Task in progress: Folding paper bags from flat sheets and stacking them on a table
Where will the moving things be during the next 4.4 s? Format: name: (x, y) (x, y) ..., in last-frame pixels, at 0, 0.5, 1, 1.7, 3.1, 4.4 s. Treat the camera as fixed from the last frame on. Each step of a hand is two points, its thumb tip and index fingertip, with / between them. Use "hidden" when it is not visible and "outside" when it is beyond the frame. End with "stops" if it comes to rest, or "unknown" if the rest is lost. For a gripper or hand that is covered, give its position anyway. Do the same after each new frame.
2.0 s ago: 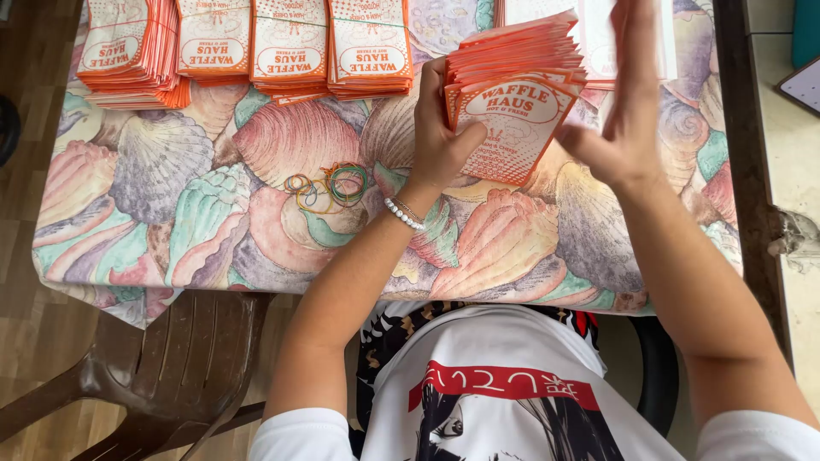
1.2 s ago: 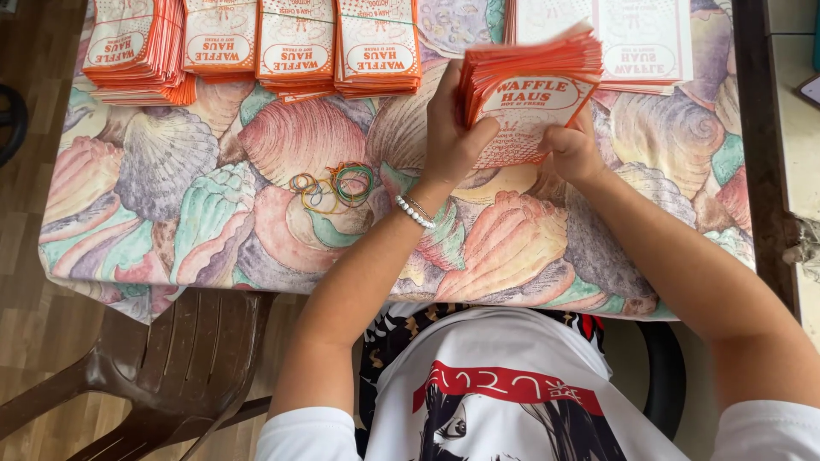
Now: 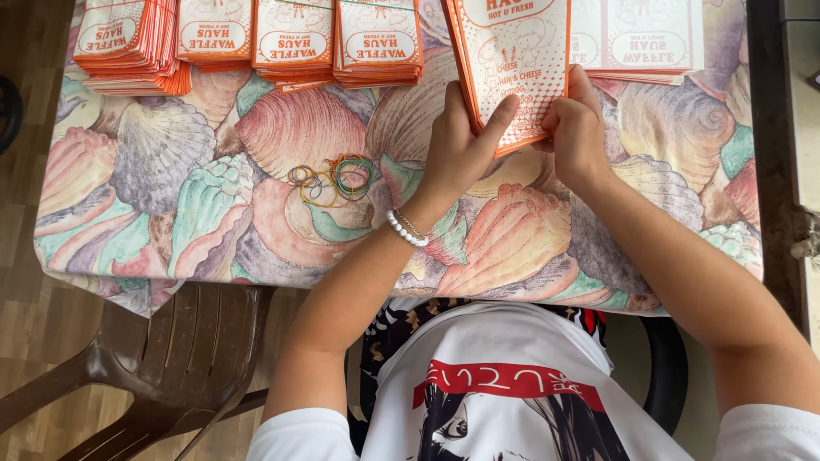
stack of folded orange paper bags: (512, 61) (546, 58) (568, 46) (503, 119) (500, 114) (497, 122)
left hand: (512, 102)/(484, 96) (536, 152)/(496, 91) (547, 118)/(520, 64) (440, 128)/(418, 123) (454, 136)/(436, 108) (479, 131)/(447, 116)
right hand: (554, 125)/(557, 100) (566, 120)/(583, 93) (555, 135)/(570, 109) (553, 140)/(589, 12) (537, 140)/(558, 40) (482, 118)/(488, 116)

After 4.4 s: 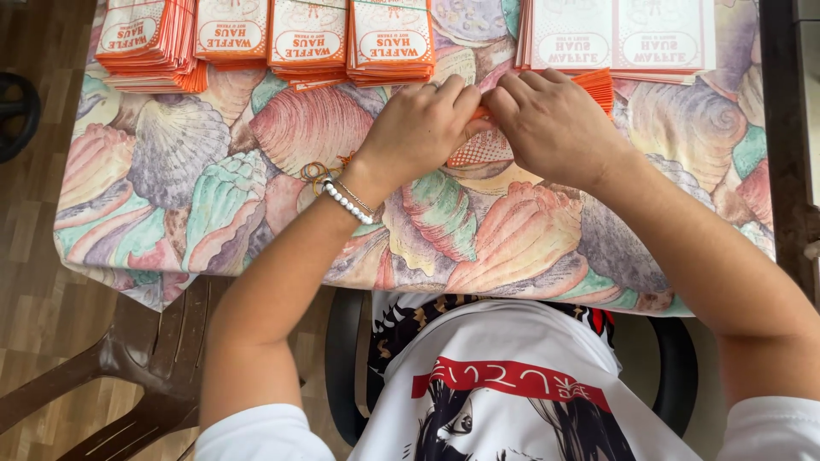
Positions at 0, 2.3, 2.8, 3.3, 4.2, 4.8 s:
stack of folded orange paper bags: (512, 118) (464, 5) (478, 9) (475, 16) (479, 8) outside
left hand: (494, 126)/(462, 111) (477, 69)/(494, 49) (462, 79)/(481, 41) (457, 61)/(465, 64) (454, 57)/(468, 50) (551, 83)/(534, 68)

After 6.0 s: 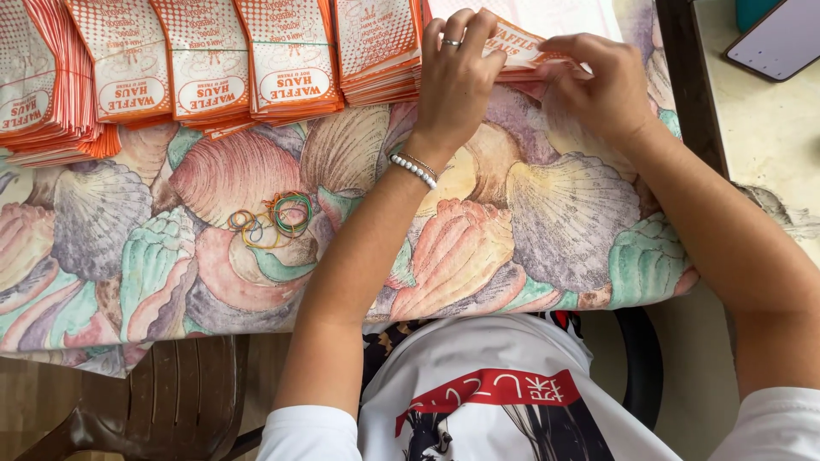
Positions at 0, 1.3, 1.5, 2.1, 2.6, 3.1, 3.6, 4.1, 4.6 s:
bunch of flat white printed sheets: (528, 28) (532, 28) (531, 32) (535, 27) (537, 3) (487, 153) (504, 111) (497, 119) (500, 117)
left hand: (498, 51)/(489, 64) (483, 49)/(492, 64) (489, 58)/(487, 67) (500, 32)/(510, 17) (537, 96)/(497, 80) (444, 139)/(436, 121) (401, 133)/(393, 98) (383, 138)/(382, 118) (379, 135)/(381, 105)
right hand: (545, 71)/(544, 55) (546, 48)/(545, 53) (530, 58)/(539, 56) (556, 49)/(555, 53) (583, 24)/(580, 26) (493, 239)/(458, 219) (551, 121)/(595, 76) (544, 144)/(582, 87) (544, 139)/(574, 91)

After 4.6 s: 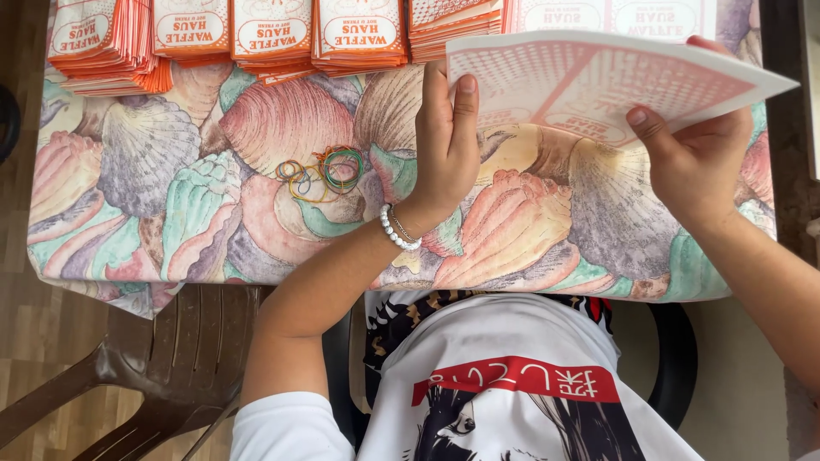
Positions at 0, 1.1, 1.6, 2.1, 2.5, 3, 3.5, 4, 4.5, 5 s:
bunch of flat white printed sheets: (579, 83) (579, 87) (576, 82) (572, 81) (566, 106) (558, 200) (555, 198) stops
left hand: (466, 81)/(471, 49) (459, 82)/(468, 82) (455, 84)/(465, 79) (458, 85)/(465, 92) (459, 111)/(453, 138) (485, 145)/(484, 120) (469, 135)/(478, 133) (475, 142)/(482, 141) (464, 142)/(457, 160) (464, 139)/(453, 161)
right hand: (635, 107)/(682, 55) (641, 101)/(687, 72) (635, 103)/(679, 69) (629, 56)/outside (629, 34)/(626, 48) (569, 123)/(562, 128) (570, 120)/(560, 124) (595, 140)/(569, 132) (583, 146)/(534, 135) (579, 152)/(542, 136)

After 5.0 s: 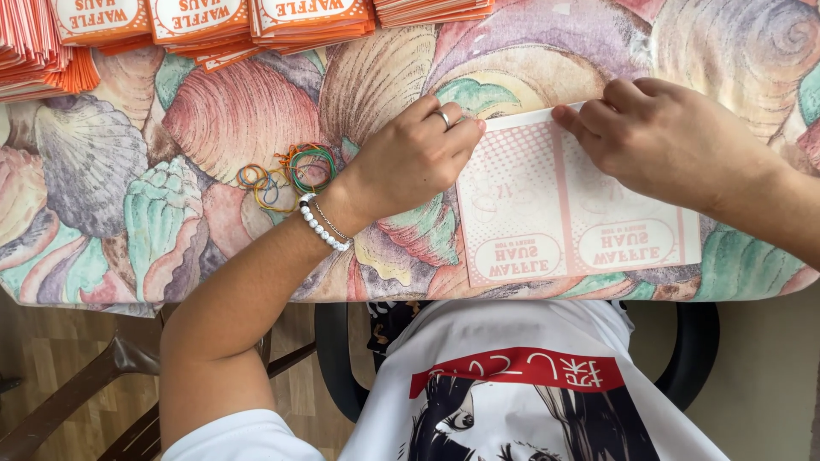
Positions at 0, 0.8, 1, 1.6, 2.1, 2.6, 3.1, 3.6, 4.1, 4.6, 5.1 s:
bunch of flat white printed sheets: (571, 192) (573, 194) (575, 194) (585, 154) (608, 69) (611, 70) (613, 68) (604, 70) (604, 83) (605, 208) (576, 181)
left hand: (458, 130)/(446, 156) (448, 133)/(438, 144) (497, 144)/(514, 124) (512, 128)/(496, 85) (495, 86)/(493, 65) (482, 88)/(472, 59) (455, 93)/(469, 93) (460, 98)/(469, 101) (456, 98)/(468, 94) (467, 188)/(471, 184) (479, 114)/(474, 117)
right hand: (605, 128)/(558, 109) (599, 123)/(527, 111) (595, 120)/(528, 111) (679, 37)/(669, 36) (698, 62)/outside (692, 61)/outside (687, 61)/(741, 24) (702, 51)/(751, 5) (691, 26)/(678, 32) (653, 31)/(631, 53) (579, 74)/(565, 83)

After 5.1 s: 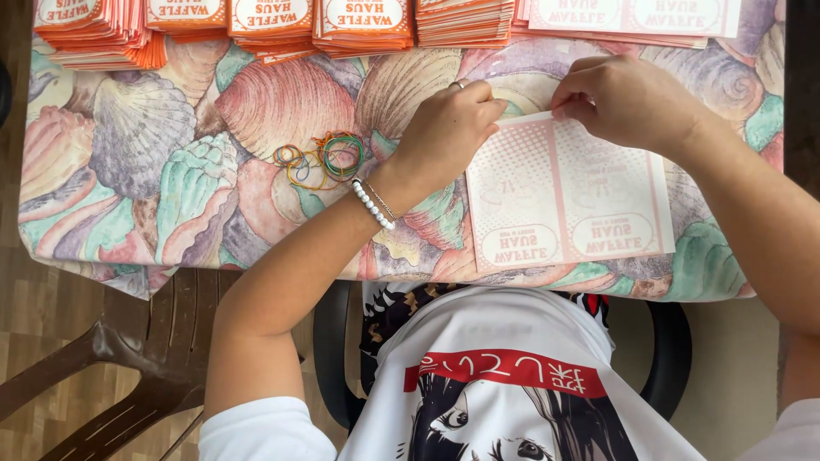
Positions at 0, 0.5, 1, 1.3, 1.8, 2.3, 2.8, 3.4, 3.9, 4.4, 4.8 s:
left hand: (488, 123)/(484, 125) (490, 125)/(499, 123) (491, 131)/(499, 129) (487, 141)/(485, 153) (485, 137)/(478, 152) (514, 151)/(545, 111) (513, 158)/(537, 116) (523, 154)/(558, 113) (517, 155)/(564, 112) (520, 152)/(550, 113) (557, 114)/(564, 114)
right hand: (569, 103)/(558, 109) (574, 112)/(560, 117) (574, 120)/(579, 135) (572, 127)/(573, 135) (569, 128)/(537, 119) (588, 126)/(569, 121) (607, 117)/(603, 121) (593, 121)/(582, 116) (618, 112)/(625, 118) (671, 119)/(637, 113) (754, 88)/(727, 62)

